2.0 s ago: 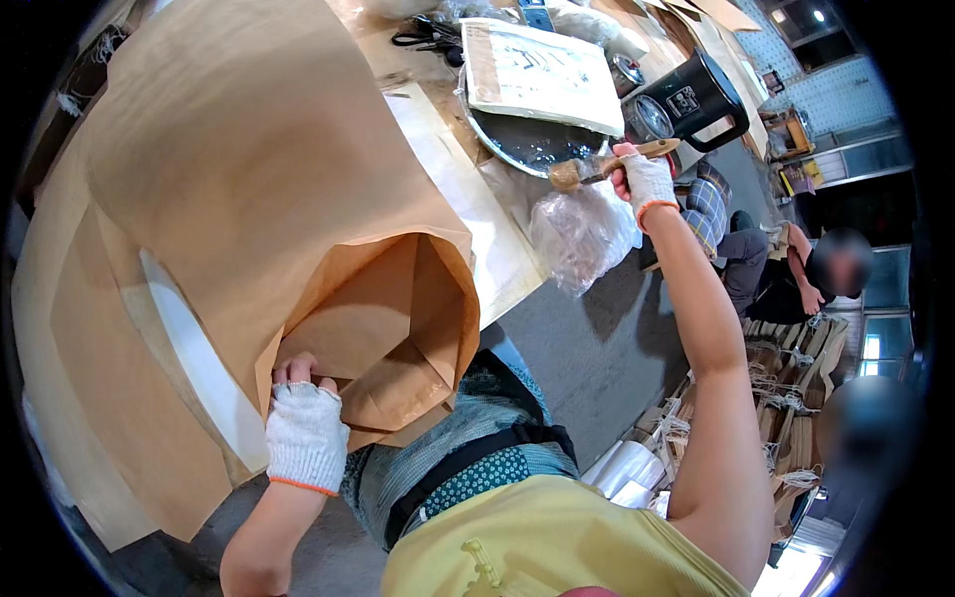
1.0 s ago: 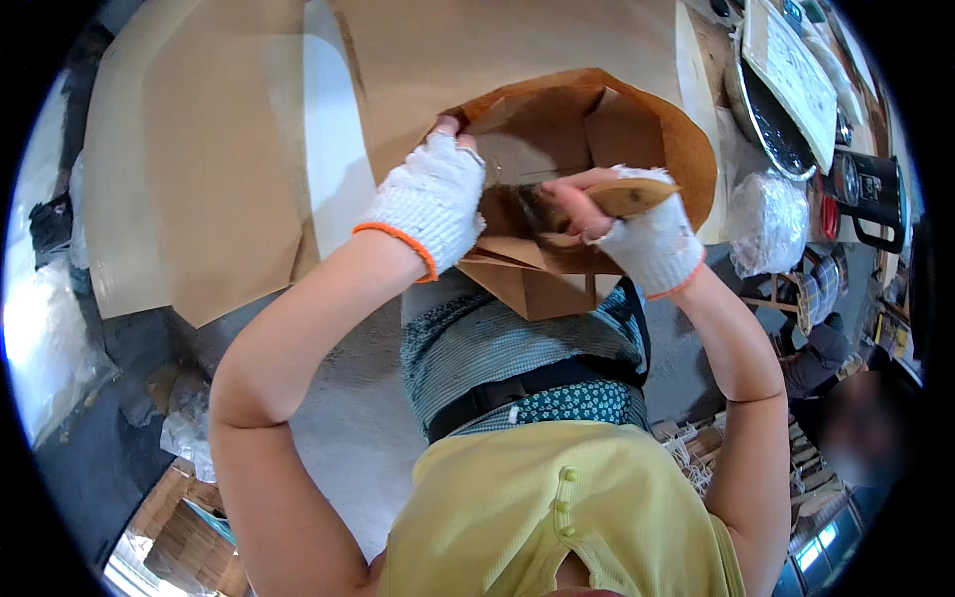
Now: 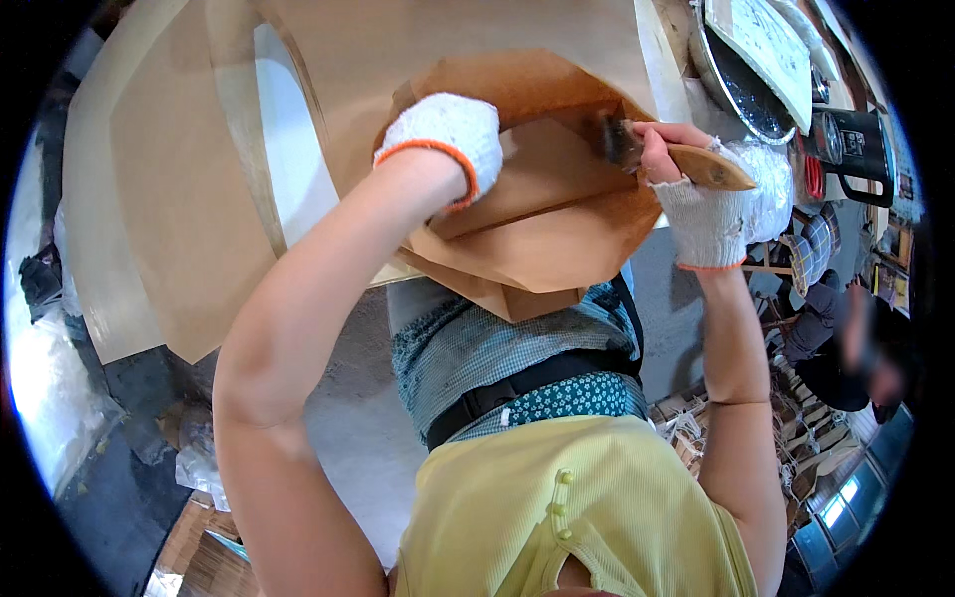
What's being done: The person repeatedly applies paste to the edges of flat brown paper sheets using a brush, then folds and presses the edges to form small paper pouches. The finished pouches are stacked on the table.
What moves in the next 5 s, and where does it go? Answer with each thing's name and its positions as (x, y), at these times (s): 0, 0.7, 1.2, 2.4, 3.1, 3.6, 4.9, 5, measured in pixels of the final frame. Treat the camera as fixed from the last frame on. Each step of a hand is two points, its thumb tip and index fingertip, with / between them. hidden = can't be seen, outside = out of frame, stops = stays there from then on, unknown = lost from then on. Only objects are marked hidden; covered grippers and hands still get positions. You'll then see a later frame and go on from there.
wooden-handled paste brush: (667, 154) (677, 103) (536, 76) (601, 276) (607, 277) (578, 113) (767, 166) (767, 166)
brown paper bag: (477, 97) (477, 101) (465, 86) (462, 100) (474, 104) (464, 74) (470, 67) (468, 75)
left hand: (479, 146)/(460, 143) (445, 121)/(432, 116) (463, 189)/(384, 131) (420, 120)/(407, 80) (420, 118)/(406, 81) (428, 182)/(418, 134) (401, 150)/(380, 115) (402, 158)/(383, 128)
right hand: (643, 142)/(636, 133) (721, 105)/(683, 88) (567, 68)/(536, 65) (613, 301)/(597, 283) (600, 279)/(579, 264) (564, 92)/(559, 111) (581, 109)/(576, 86) (584, 106)/(578, 87)

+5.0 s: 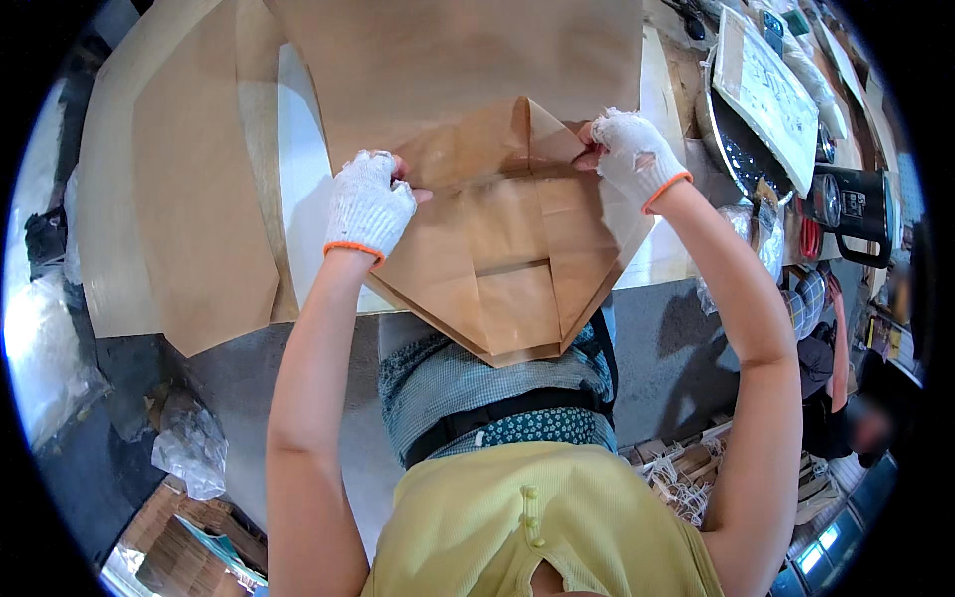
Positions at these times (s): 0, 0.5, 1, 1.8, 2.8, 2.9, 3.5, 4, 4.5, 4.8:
brown paper bag: (477, 127) (483, 151) (474, 153) (471, 133) outside outside (175, 207) (196, 198) stops
brown paper bag: hidden hidden (510, 319) (510, 319) (510, 319) (510, 319) (510, 319) (480, 133) (497, 131) (475, 112)
left hand: (409, 196)/(394, 164) (415, 278)/(466, 247) (452, 255)/(445, 245) (473, 255)/(454, 188) (412, 180)/(410, 171) (373, 174)/(369, 168) (208, 317)/(214, 320) (415, 218)/(421, 185) (440, 297)/(426, 217) (462, 215)/(429, 164)
right hand: (587, 161)/(584, 141) (602, 263)/(569, 221) (569, 213)/(577, 204) (483, 237)/(469, 196) (701, 117)/(701, 94) (724, 117)/(723, 93) (666, 149)/(652, 134) (594, 204)/(579, 167) (584, 264)/(585, 200) (606, 187)/(610, 186)

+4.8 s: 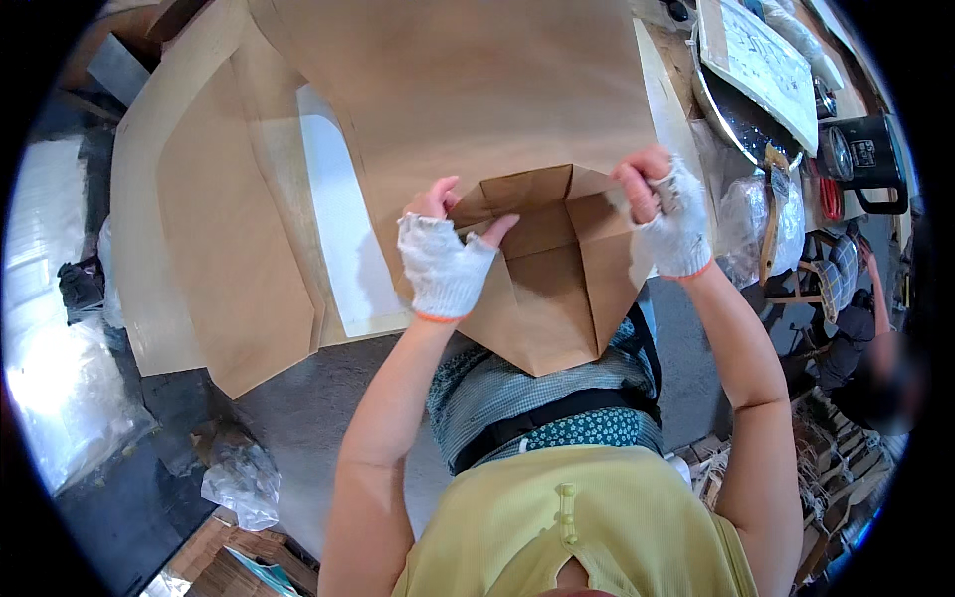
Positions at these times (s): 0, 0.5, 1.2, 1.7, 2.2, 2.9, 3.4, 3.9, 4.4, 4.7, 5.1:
wooden-handled paste brush: (773, 209) (773, 209) (773, 209) (773, 209) (780, 212) (801, 166) (799, 179) (567, 222) (676, 209) (668, 175) (656, 188)
brown paper bag: (485, 127) (482, 98) (490, 146) (462, 160) (497, 69) (511, 69) (504, 77) (482, 147) (498, 148) (496, 144) (492, 142)
left hand: (491, 227)/(453, 182) (455, 174)/(452, 184) (462, 288)/(477, 232) (496, 272)/(490, 252) (482, 282)/(472, 253) (470, 294)/(476, 275) (478, 271)/(479, 254) (473, 266)/(457, 209) (467, 267)/(459, 211) (476, 278)/(473, 235) (514, 221)/(493, 209)
right hand: (621, 180)/(624, 180) (562, 245)/(539, 227) (643, 240)/(629, 212) (605, 248)/(610, 239) (784, 237)/(773, 207) (804, 150)/(796, 164) (812, 165)/(807, 176) (561, 217)/(548, 209) (657, 199)/(656, 196) (662, 174)/(641, 166) (641, 189)/(640, 176)

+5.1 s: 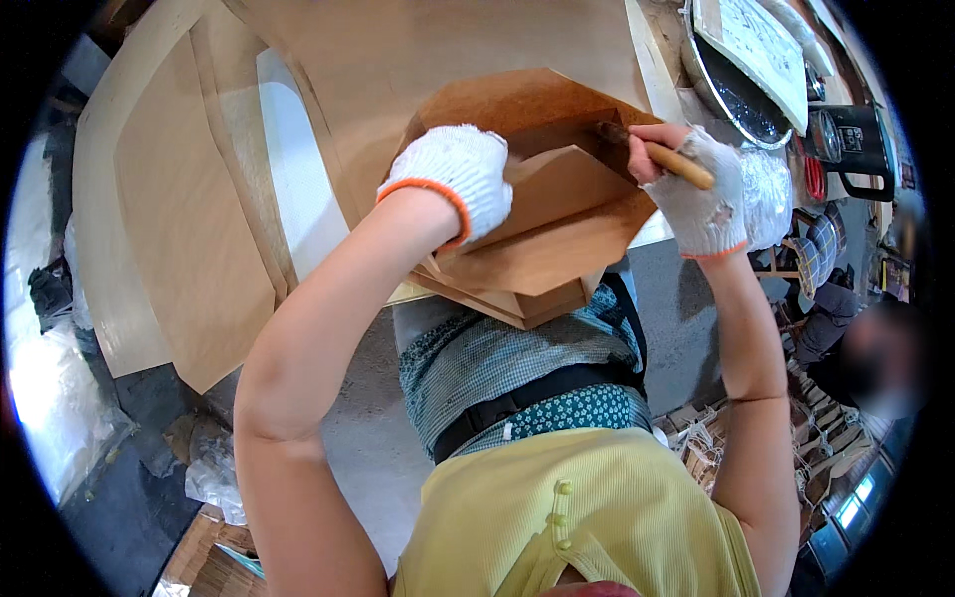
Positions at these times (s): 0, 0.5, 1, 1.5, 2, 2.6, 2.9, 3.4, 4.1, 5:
wooden-handled paste brush: (651, 151) (620, 200) (617, 58) (510, 67) (584, 165) (630, 233) (600, 291) (573, 271) (508, 162) (773, 191)
brown paper bag: (470, 97) (467, 100) (482, 106) (474, 119) (476, 117) (470, 112) (473, 111) (475, 106) (462, 96) (458, 89)
left hand: (492, 185)/(467, 173) (468, 145)/(454, 146) (485, 132)/(478, 112) (536, 150)/(447, 92) (438, 189)/(414, 126) (430, 133)/(415, 94) (427, 134)/(415, 102) (428, 133)/(412, 98) (433, 214)/(414, 167) (416, 180)/(395, 144)
right hand: (631, 153)/(630, 140) (600, 206)/(609, 205) (654, 74)/(633, 58) (540, 57)/(512, 55) (596, 162)/(576, 161) (629, 243)/(612, 226) (605, 309)/(588, 294) (565, 297)/(534, 270) (497, 136)/(509, 146) (643, 141)/(635, 109)

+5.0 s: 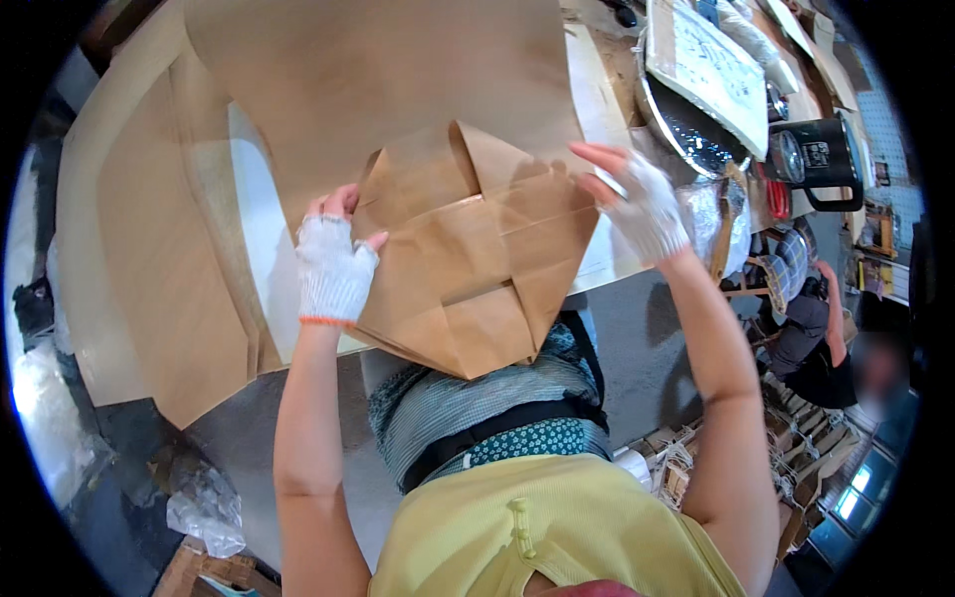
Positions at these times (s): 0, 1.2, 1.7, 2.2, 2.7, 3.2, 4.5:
brown paper bag: (418, 142) (441, 181) (411, 167) (413, 152) (400, 127) (128, 211) (164, 235)
brown paper bag: hidden hidden (494, 329) (494, 329) (494, 329) (395, 108) outside
left hand: (380, 232)/(359, 198) (399, 336)/(425, 315) (420, 254)/(410, 259) (448, 285)/(426, 220) (439, 297)/(469, 248) (135, 349)/(139, 334) outside
right hand: (597, 186)/(590, 154) (571, 306)/(566, 299) (523, 224)/(535, 218) (490, 224)/(488, 210) (606, 177)/(599, 167) (583, 201)/(580, 186) outside

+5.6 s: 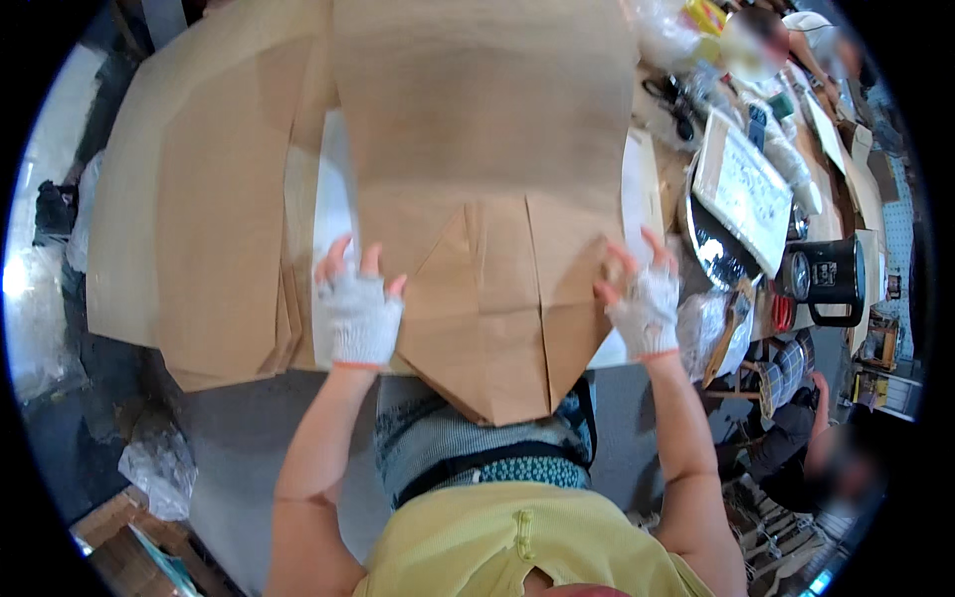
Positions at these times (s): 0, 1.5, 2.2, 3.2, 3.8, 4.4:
wooden-handled paste brush: (731, 328) (731, 328) (731, 328) (731, 328) (767, 291) (749, 286)
brown paper bag: (489, 194) (500, 189) (483, 214) (504, 201) (512, 152) (510, 160)
left hand: (400, 268)/(381, 250) (445, 269)/(440, 248) (442, 324)/(442, 310) (468, 343)/(460, 325) (433, 354)/(425, 337) (428, 369)/(440, 355)
right hand: (604, 277)/(611, 236) (540, 302)/(554, 307) (564, 321)/(558, 300) (566, 355)/(572, 345) (761, 283)/(768, 278) (759, 272)/(752, 286)

